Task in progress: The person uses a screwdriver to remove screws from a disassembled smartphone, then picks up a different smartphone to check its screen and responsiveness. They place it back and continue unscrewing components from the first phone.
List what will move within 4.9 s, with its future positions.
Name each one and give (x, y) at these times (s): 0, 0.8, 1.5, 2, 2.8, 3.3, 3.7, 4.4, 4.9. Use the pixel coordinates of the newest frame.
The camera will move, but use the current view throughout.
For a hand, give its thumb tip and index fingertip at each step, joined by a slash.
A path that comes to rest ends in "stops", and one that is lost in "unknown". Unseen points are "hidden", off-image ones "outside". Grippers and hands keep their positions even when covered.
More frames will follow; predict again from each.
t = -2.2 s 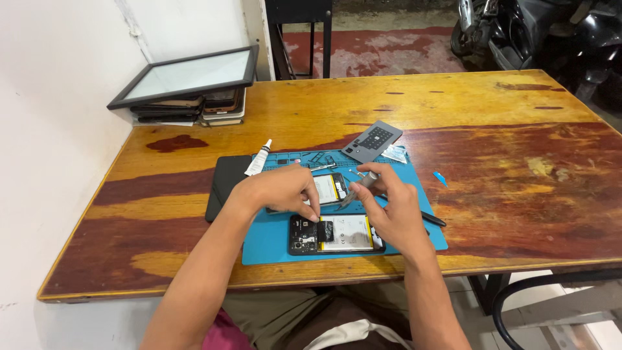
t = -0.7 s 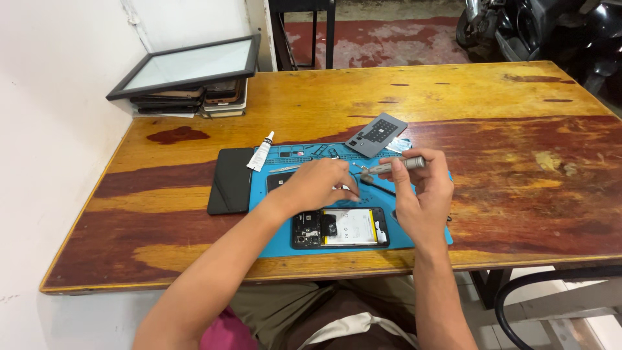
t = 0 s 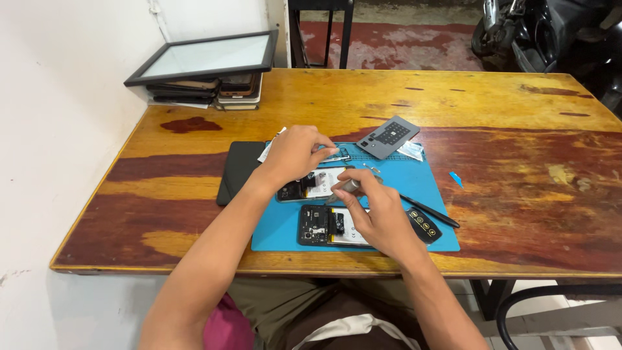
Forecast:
silver precision screwdriver: (345, 189) (341, 190) (323, 187) hidden hidden hidden hidden hidden hidden
left hand: (335, 153)/(333, 150) (338, 156)/(336, 154) (325, 148)/(322, 144) (319, 152)/(318, 144) (313, 161)/(319, 147) (314, 159)/(320, 148) (311, 162)/(319, 149) (314, 163)/(316, 151) (316, 163)/(317, 152)
right hand: (338, 193)/(342, 177) (330, 192)/(342, 185) (326, 200)/(326, 186) (314, 199)/(325, 183) (323, 192)/(310, 177) (321, 196)/(318, 178) (317, 193)/(318, 172) (306, 202)/(323, 185) (327, 191)/(335, 186)

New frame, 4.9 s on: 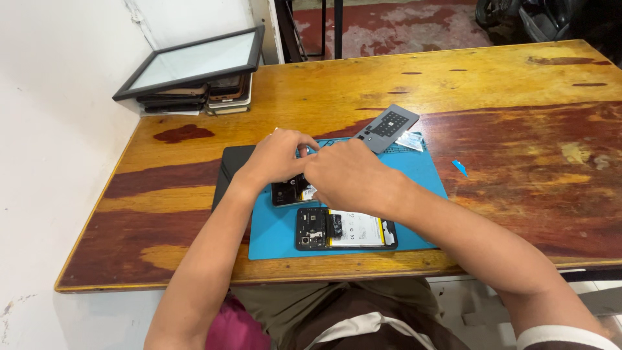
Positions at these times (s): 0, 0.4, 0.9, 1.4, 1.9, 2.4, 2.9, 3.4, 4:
left hand: (315, 160)/(315, 149) (311, 162)/(316, 149) (310, 164)/(316, 150) (310, 162)/(317, 150) (312, 162)/(315, 149) (309, 166)/(315, 151) (305, 168)/(315, 151) stops
right hand: (327, 189)/(334, 183) (324, 186)/(329, 183) (321, 186)/(327, 182) (324, 185)/(329, 184) (322, 186)/(329, 185) (322, 187)/(328, 185) (320, 186)/(316, 180) stops

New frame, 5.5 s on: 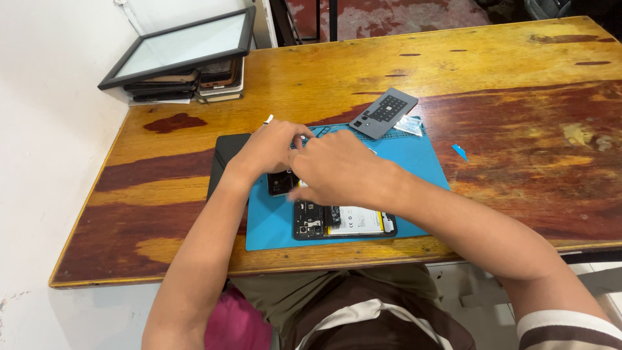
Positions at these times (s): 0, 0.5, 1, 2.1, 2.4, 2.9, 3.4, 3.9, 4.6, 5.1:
silver precision screwdriver: hidden hidden hidden (348, 145) (356, 132) (342, 145) (309, 174) hidden hidden hidden
left hand: (298, 158)/(310, 138) (298, 157)/(313, 139) (297, 150)/(311, 139) (343, 179)/(344, 171) (352, 180)/(355, 172) (330, 160)/(333, 152) (315, 157)/(318, 139) (312, 152)/(321, 137) stops
right hand: (299, 199)/(309, 167) (308, 186)/(311, 163) (318, 179)/(313, 161) (347, 160)/(365, 138) (361, 143)/(376, 127) (335, 162)/(356, 147) (311, 187)/(318, 173) (296, 185)/(310, 165) (301, 186)/(310, 163) (303, 188)/(319, 170)

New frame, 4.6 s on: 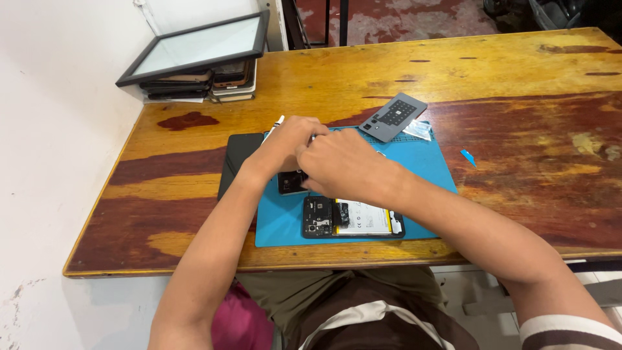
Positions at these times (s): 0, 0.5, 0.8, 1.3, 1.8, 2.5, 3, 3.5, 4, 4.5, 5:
silver precision screwdriver: hidden hidden hidden hidden hidden hidden (365, 154) (365, 140) (312, 184) (313, 187) (314, 179)
left hand: (318, 157)/(328, 138) (317, 156)/(328, 141) (317, 156)/(328, 141) (314, 152)/(328, 139) (314, 156)/(326, 143) (326, 160)/(324, 150) (363, 182)/(362, 174) (371, 184)/(369, 170) (327, 170)/(329, 146) (312, 181)/(328, 151) (322, 166)/(325, 145)
right hand: (309, 187)/(318, 164) (310, 188)/(327, 172) (312, 188)/(327, 172) (314, 187)/(329, 173) (311, 187)/(327, 171) (334, 169)/(339, 152) (363, 157)/(377, 135) (365, 150)/(367, 134) (313, 201)/(314, 187) (315, 203)/(315, 188) (316, 190)/(326, 177)

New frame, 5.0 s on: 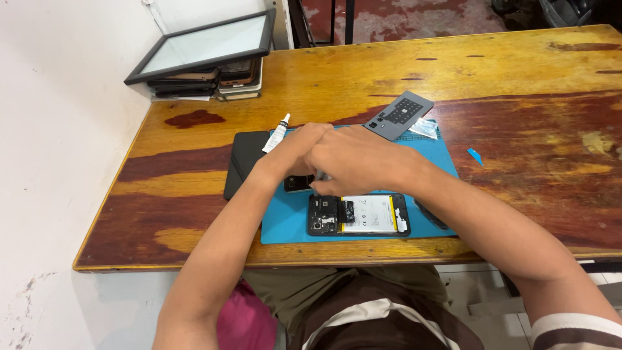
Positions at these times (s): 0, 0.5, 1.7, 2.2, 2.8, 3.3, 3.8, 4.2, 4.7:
silver precision screwdriver: (320, 177) (319, 177) (318, 184) (318, 181) (353, 144) (368, 146) (368, 143) (383, 127) (381, 130)
left hand: (327, 164)/(331, 144) (331, 161)/(332, 145) (333, 159)/(331, 148) (332, 160)/(332, 147) (341, 168)/(347, 152) (363, 174)/(363, 165) (367, 174)/(362, 169) (370, 180)/(372, 174) (373, 184)/(374, 177)
right hand: (322, 188)/(332, 175) (316, 189)/(334, 173) (328, 188)/(331, 170) (323, 193)/(328, 167) (353, 155)/(373, 143) (367, 145)/(384, 128) (367, 143)/(381, 124) (384, 133)/(395, 116) (377, 143)/(390, 124)

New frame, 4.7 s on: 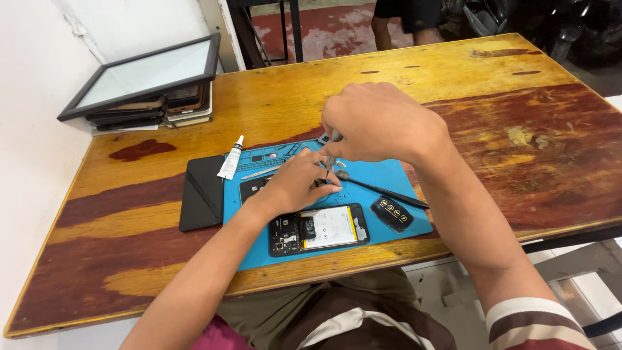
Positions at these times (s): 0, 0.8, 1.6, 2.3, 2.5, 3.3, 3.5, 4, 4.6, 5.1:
silver precision screwdriver: (333, 143) (294, 204) (284, 217) hidden hidden (285, 214) (285, 212) (284, 212) (281, 213) hidden
left hand: (335, 194)/(336, 187) (330, 202)/(334, 170) (323, 172)/(323, 161) (313, 170)/(319, 164) (312, 169)/(316, 165) (311, 168)/(315, 162) (311, 169)/(315, 161) (311, 171)/(317, 162) (251, 144)/(224, 138) (318, 167)/(320, 161)
right hand: (331, 156)/(341, 136) (290, 223)/(287, 202) (283, 223)/(293, 203) (280, 229)/(295, 207) (279, 228)/(300, 205) (290, 223)/(303, 206) (287, 223)/(299, 204) (282, 226)/(299, 205) (276, 227)/(301, 204) (287, 225)/(299, 203)

